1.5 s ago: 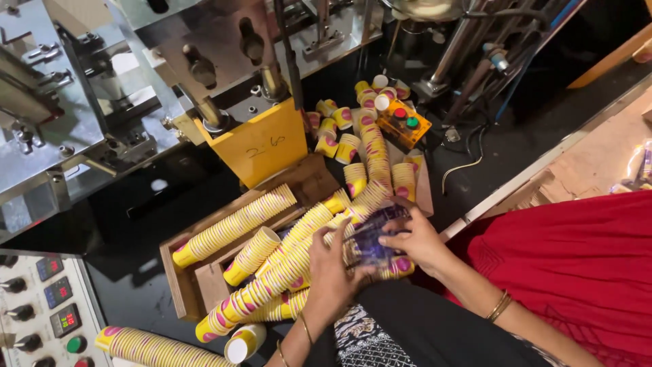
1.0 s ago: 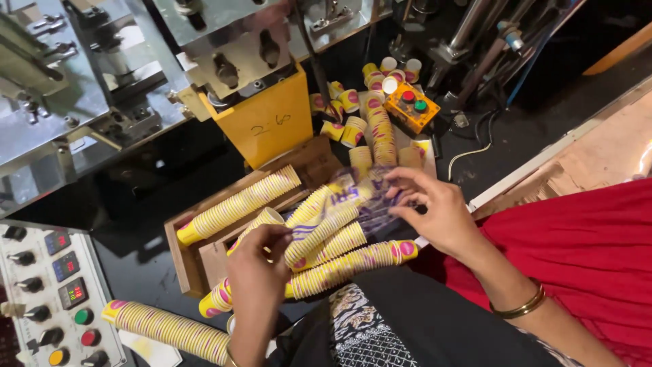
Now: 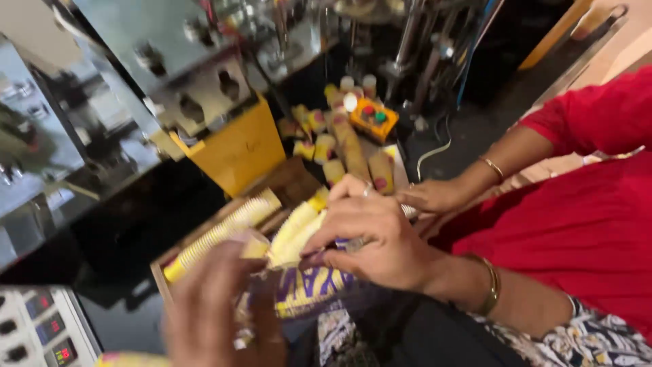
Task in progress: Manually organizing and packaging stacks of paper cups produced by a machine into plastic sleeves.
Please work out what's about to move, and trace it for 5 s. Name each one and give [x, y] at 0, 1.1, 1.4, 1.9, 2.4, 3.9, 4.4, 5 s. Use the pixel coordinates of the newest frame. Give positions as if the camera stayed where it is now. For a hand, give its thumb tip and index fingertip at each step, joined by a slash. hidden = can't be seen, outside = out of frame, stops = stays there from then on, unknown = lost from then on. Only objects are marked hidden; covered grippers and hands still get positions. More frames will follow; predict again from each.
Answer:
clear plastic sleeve with purple print: [306, 288] [329, 181] [349, 188] [338, 203] [278, 248] [284, 203] [297, 206] [305, 244]
right hand: [314, 259]/[314, 241] [389, 124]/[375, 125] [372, 160]/[365, 159] [368, 176]/[359, 176] [329, 229]/[326, 228] [387, 79]/[385, 81] [345, 143]/[346, 128] [312, 245]/[309, 227]

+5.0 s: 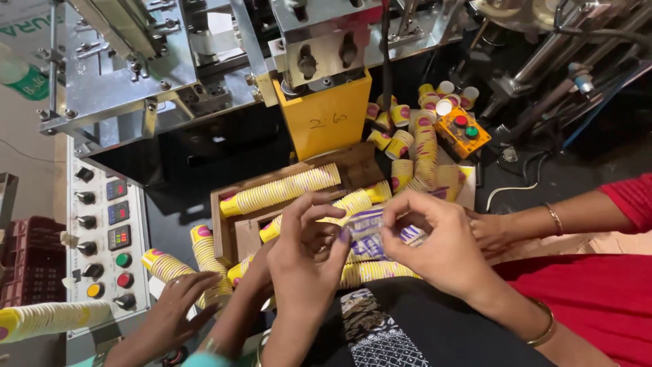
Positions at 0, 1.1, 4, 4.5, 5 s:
clear plastic sleeve with purple print: [375, 232] [376, 217] [447, 209] [376, 221] [375, 212]
long stack of yellow paper cups: [280, 191] [280, 191] [280, 191] [279, 178] [282, 137]
left hand: [348, 231]/[335, 219] [337, 202]/[331, 208] unknown
right hand: [380, 236]/[385, 218] [398, 246]/[383, 241] [503, 154]/[495, 159] [330, 179]/[330, 181] [373, 203]/[375, 207]

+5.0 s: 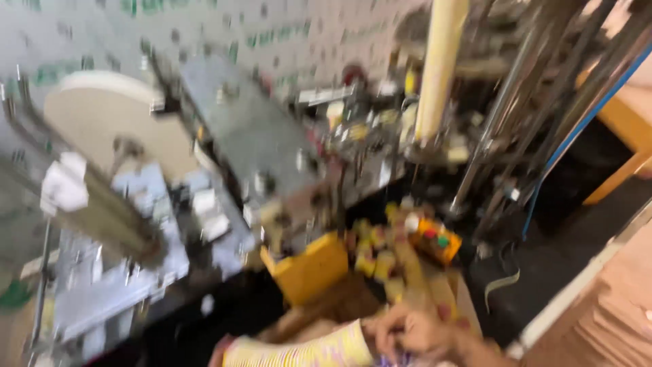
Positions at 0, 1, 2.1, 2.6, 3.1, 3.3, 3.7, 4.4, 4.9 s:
clear plastic sleeve with purple print: [392, 357] [429, 289] [394, 241] [403, 316] outside outside outside outside [440, 347]
long stack of yellow paper cups: [301, 352] outside hidden outside hidden hidden hidden outside outside
left hand: outside/[226, 336] [400, 286]/[398, 249] [383, 313]/[366, 273] unknown
right hand: [387, 346]/[390, 351] [419, 233]/[421, 231] [428, 314]/[439, 321] outside outside [477, 342]/[488, 341] [478, 341]/[482, 333] outside [452, 360]/[458, 343]

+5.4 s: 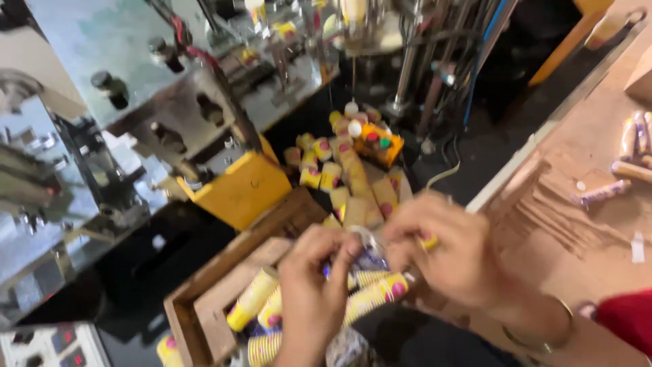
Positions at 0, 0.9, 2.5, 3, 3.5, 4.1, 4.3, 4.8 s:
clear plastic sleeve with purple print: [362, 257] [650, 192] hidden hidden hidden hidden hidden hidden
long stack of yellow paper cups: [362, 260] [646, 197] hidden hidden hidden hidden hidden hidden
tall stack of yellow and pink paper cups: outside outside hidden outside [339, 66] [288, 249] [289, 248] [258, 286]
right hand: [382, 251]/[391, 229] outside unknown

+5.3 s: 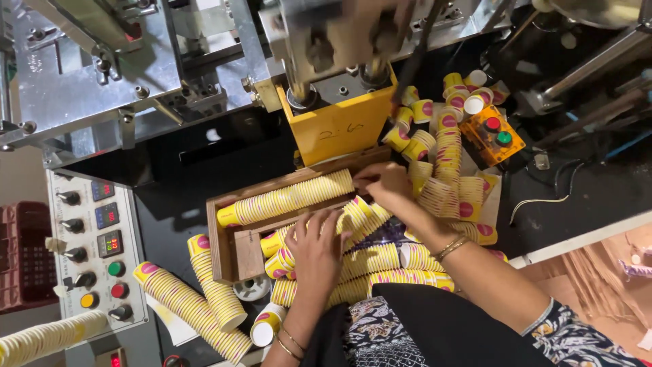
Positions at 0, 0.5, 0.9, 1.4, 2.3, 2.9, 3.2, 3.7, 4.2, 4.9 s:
tall stack of yellow and pink paper cups: [326, 234] [337, 227] [337, 227] [337, 223] [327, 227] stops
small bunch of yellow cups with pink logo: hidden [349, 185] [375, 168] [371, 197] [397, 190] [397, 190] [397, 190] hidden hidden hidden
clear plastic sleeve with purple print: hidden hidden hidden hidden [413, 208] [409, 213] [407, 216] [403, 220] [433, 259] [394, 305]
left hand: [353, 233]/[336, 206] [352, 191]/[338, 167] [337, 187]/[336, 177] [313, 259]/[299, 224] [376, 280]/[392, 255] [390, 233]/[392, 230] [411, 222]/[408, 224] [381, 225]/[389, 214] [382, 273]/[384, 275] [260, 324]/[259, 313]
right hand: [355, 182]/[357, 177] [352, 184]/[354, 178] [387, 168]/[388, 164] [383, 192]/[383, 186] [458, 284]/[456, 274] [467, 243]/[494, 225] [482, 240]/[508, 224] [483, 244]/[510, 221] [378, 264]/[371, 228] [414, 262]/[401, 255]

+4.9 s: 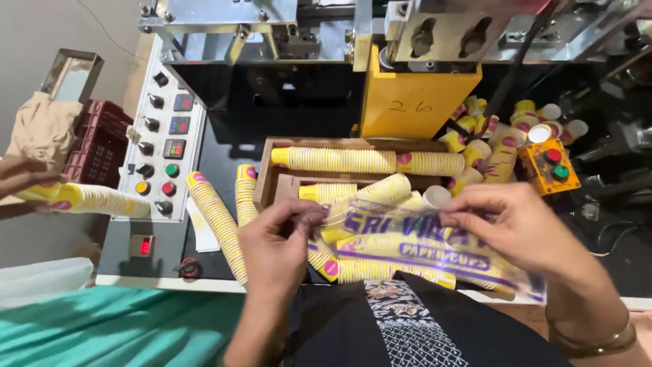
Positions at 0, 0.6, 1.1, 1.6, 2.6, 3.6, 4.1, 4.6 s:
stack of yellow paper cups: [333, 160] [333, 160] [333, 160] [333, 160] [335, 153] [337, 140] [361, 148] [343, 143]
clear plastic sleeve with purple print: [428, 243] [429, 242] [515, 224] [504, 241] [514, 205] [518, 190] [503, 193] [522, 180]
short stack of yellow cups with pink logo: [430, 163] [430, 163] [430, 163] [430, 163] [447, 148] [453, 172] stops
left hand: [315, 214]/[318, 206] [373, 221]/[362, 219] [404, 221]/[406, 210] [412, 216]/[410, 217] [417, 155]/[415, 157] [385, 150]/[411, 138] unknown
right hand: [454, 218]/[444, 211] [470, 225]/[480, 214] [453, 231]/[453, 220] [470, 241]/[465, 237] [462, 161]/[459, 165] [465, 176]/[462, 174] [417, 157]/[414, 161] [576, 229]/[575, 240]

